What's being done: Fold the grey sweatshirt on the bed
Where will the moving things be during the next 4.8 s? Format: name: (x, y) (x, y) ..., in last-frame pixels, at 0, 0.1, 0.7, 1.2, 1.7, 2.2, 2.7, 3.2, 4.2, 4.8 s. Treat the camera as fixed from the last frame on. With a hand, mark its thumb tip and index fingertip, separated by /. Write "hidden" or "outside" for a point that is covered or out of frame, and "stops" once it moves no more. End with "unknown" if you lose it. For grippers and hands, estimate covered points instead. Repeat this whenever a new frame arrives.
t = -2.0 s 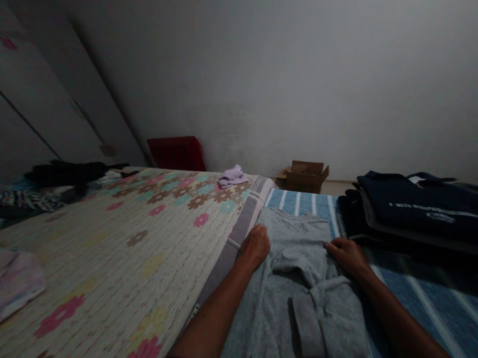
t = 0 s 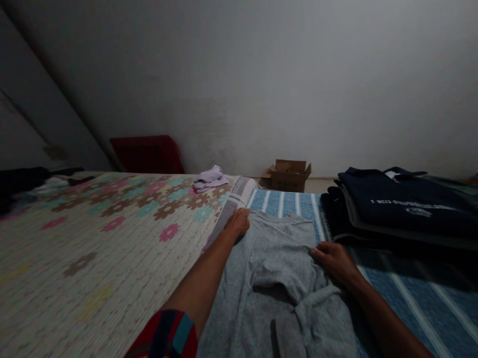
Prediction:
grey sweatshirt: (278, 308) (277, 308) (277, 312) (279, 312) (278, 312) (276, 311) (275, 319) (277, 323) (273, 313) (280, 309)
left hand: (246, 221)/(251, 215) (244, 223)/(250, 218) (239, 224)/(243, 220) (256, 220)/(253, 216) unknown
right hand: (311, 250)/(318, 261) (311, 250)/(318, 261) (311, 248)/(317, 260) (311, 248)/(316, 258) (311, 247)/(315, 257) (310, 243)/(312, 252) (310, 247)/(313, 255) (286, 248)/(287, 248) (262, 242)/(263, 242) (310, 244)/(309, 242)

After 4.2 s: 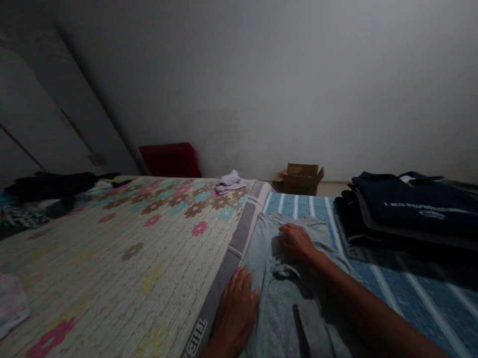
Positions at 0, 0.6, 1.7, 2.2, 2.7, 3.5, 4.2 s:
grey sweatshirt: (293, 298) (299, 298) (300, 302) (292, 303) (299, 353) outside outside
left hand: (253, 292)/(252, 277) (274, 229)/(269, 221) (277, 229)/(270, 221) (256, 295)/(253, 272) outside outside outside
right hand: (280, 237)/(281, 238) (325, 241)/(324, 240) (320, 223)/(324, 220) (346, 253)/(347, 261) outside outside unknown

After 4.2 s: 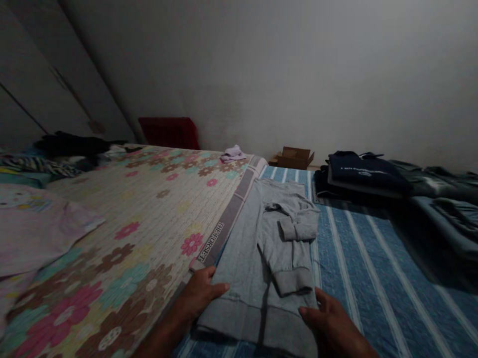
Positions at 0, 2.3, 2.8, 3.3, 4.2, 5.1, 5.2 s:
right hand: (301, 305)/(295, 293) (297, 182)/(299, 184) (287, 187)/(288, 189) (291, 200)/(289, 202) (307, 240)/(303, 241) (295, 248)/(288, 244) (295, 249)/(288, 246)

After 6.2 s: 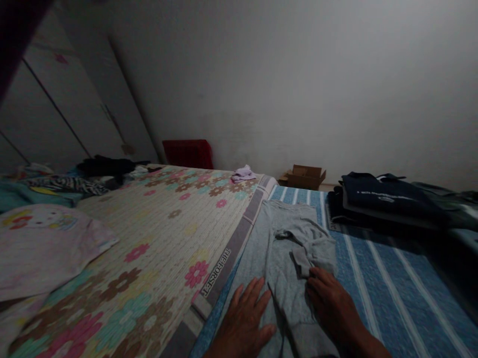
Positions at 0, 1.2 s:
left hand: (270, 331)/(272, 296) (261, 238)/(263, 232)
right hand: (312, 288)/(305, 288) (311, 271)/(301, 263)

